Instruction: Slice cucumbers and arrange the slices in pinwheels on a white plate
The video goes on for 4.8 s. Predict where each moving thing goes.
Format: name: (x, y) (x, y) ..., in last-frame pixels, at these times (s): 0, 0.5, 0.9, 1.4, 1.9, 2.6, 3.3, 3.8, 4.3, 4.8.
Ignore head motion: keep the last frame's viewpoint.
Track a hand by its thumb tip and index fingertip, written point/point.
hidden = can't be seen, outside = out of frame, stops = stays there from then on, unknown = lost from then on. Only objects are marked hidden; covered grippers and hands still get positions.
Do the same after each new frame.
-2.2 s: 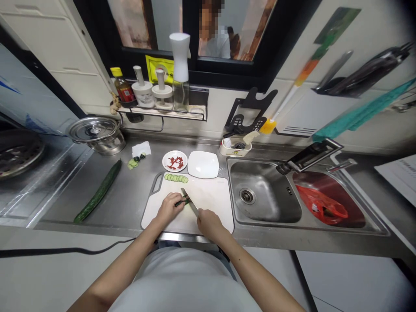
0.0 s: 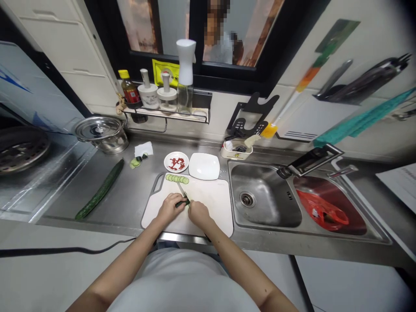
kitchen knife with black handle: (186, 197) (190, 206) (190, 205) (186, 196) (193, 203) (199, 205) (197, 207) (205, 210) (208, 206) (198, 221)
short cut cucumber piece: (179, 204) (179, 204) (179, 204) (179, 206) (182, 214) (178, 212) stops
thin cucumber slice: hidden hidden hidden hidden hidden (191, 196) (192, 198) (201, 203) hidden hidden
left hand: (184, 203)/(187, 201) (184, 203)/(187, 201) (184, 203)/(187, 201) (185, 203)/(187, 202) (183, 196)/(184, 191) (188, 197)/(191, 193) (183, 185)/(183, 185) (186, 182)/(186, 179) (184, 178)/(184, 176) (192, 217)/(194, 211)
right hand: (193, 207)/(191, 206) (199, 218)/(197, 218) (198, 216)/(196, 216) (194, 207)/(192, 206) (203, 212)/(202, 212) (204, 212)/(201, 201) (204, 215)/(202, 204) (214, 220)/(212, 212) (217, 218)/(212, 216) (207, 225)/(204, 223)

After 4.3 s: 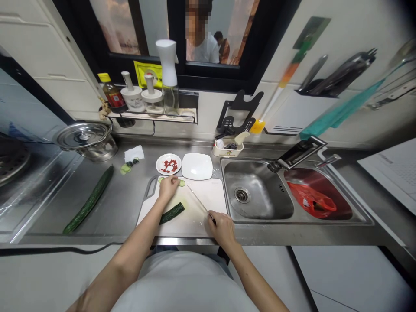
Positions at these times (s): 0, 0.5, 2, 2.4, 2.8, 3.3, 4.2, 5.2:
kitchen knife with black handle: (202, 206) (193, 222) (207, 201) (204, 199) (206, 197) (206, 197) (205, 200) (193, 210)
short cut cucumber piece: (172, 213) (172, 213) (173, 210) (147, 187) (138, 184) (138, 186) (138, 191) (138, 191)
thin cucumber slice: hidden hidden (182, 183) (182, 183) (182, 183) (182, 183) (182, 183) (173, 199)
left hand: (177, 180)/(177, 177) (186, 219)/(189, 213) (176, 218)/(178, 207) (153, 193)/(149, 186) (145, 187)/(140, 182) (153, 189)/(149, 183) (182, 183)/(182, 180) (168, 198)/(169, 195)
right hand: (212, 217)/(208, 215) (202, 225)/(200, 224) (214, 213)/(211, 211) (211, 213)/(209, 211) (210, 209)/(209, 213) (208, 208)/(208, 212) (207, 211)/(206, 214) (204, 215)/(205, 217)

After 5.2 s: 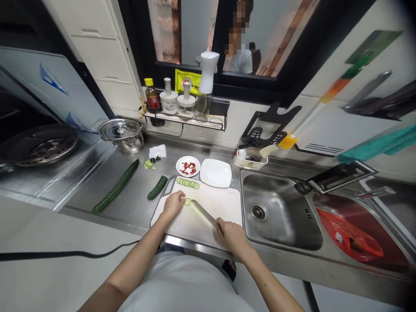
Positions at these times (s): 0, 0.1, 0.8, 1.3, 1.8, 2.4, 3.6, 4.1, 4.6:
kitchen knife with black handle: (207, 217) (206, 216) (205, 217) (203, 216) (201, 213) (200, 213) (202, 209) (211, 214) (214, 212)
right hand: (219, 225)/(219, 227) (219, 225)/(219, 227) (218, 225)/(216, 226) (218, 227)/(213, 225) (214, 223)/(210, 221) (214, 223)/(209, 221) (216, 216)/(211, 216) (220, 222)/(220, 223) (222, 221)/(221, 222)

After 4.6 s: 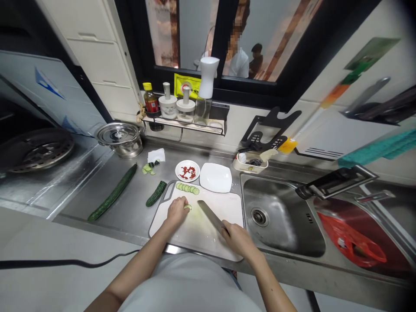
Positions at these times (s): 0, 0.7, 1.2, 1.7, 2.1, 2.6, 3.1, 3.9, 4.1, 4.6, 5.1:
kitchen knife with black handle: (214, 218) (214, 219) (214, 219) (215, 221) (217, 223) (216, 223) (208, 226) (205, 226) (205, 226) (204, 224) (202, 222)
thin cucumber slice: (188, 207) (179, 194) stops
thin cucumber slice: (196, 192) (196, 192) (196, 192) (196, 192) (196, 191) (193, 198) (191, 208) stops
left hand: (186, 207)/(187, 205) (177, 194)/(177, 192) (175, 191)/(175, 192) (192, 193)/(192, 188) (194, 192)/(195, 188) (189, 197)/(191, 195) (186, 206)/(187, 204) stops
right hand: (223, 229)/(221, 229) (224, 230)/(222, 231) (224, 230)/(222, 231) (225, 232)/(224, 233) (227, 235)/(225, 236) (225, 235)/(224, 236) (220, 238)/(218, 238) (218, 239)/(215, 239) (217, 241)/(214, 240) (217, 237)/(213, 235) (214, 235)/(210, 232)

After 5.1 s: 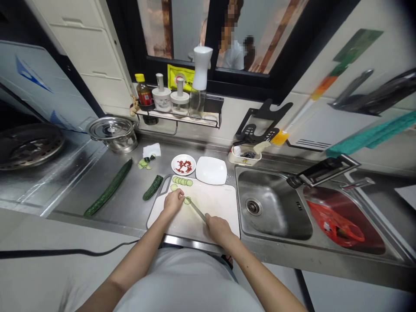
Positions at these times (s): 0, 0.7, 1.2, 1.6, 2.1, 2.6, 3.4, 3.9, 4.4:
kitchen knife with black handle: (199, 212) (199, 212) (198, 210) (198, 209) (198, 209) (199, 211) (212, 209) stops
thin cucumber slice: (187, 200) (187, 200) (187, 200) (187, 200) (187, 200) (187, 200) (188, 200) (181, 195) (174, 189)
left hand: (183, 197)/(183, 195) (182, 197)/(183, 195) (183, 196)/(183, 195) (183, 196)/(183, 195) (183, 197)/(183, 195) (183, 197)/(183, 195) (186, 200)/(186, 198) (179, 194)/(179, 194) (171, 189)/(172, 187)
right hand: (211, 224)/(207, 221) (212, 225)/(208, 222) (211, 221)/(207, 219) (211, 216)/(207, 216) (213, 218)/(208, 217) (213, 221)/(209, 219) (219, 221)/(217, 221) stops

